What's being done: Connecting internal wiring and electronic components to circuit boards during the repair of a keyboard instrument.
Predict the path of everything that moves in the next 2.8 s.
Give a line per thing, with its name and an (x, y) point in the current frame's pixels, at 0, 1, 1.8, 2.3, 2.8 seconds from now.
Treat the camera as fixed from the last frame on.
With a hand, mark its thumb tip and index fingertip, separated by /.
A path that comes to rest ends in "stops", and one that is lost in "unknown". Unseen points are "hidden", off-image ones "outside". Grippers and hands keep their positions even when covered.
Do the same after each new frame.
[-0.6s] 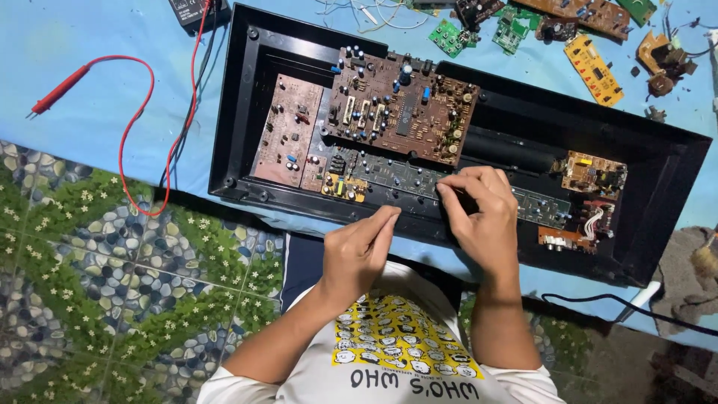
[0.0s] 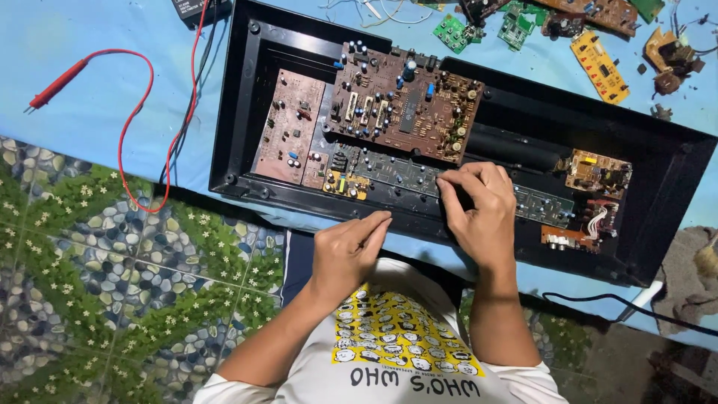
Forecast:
left hand: (386, 223)/(391, 217) (366, 218)/(370, 212) (367, 220)/(372, 213) (377, 222)/(382, 216) (375, 221)/(378, 212)

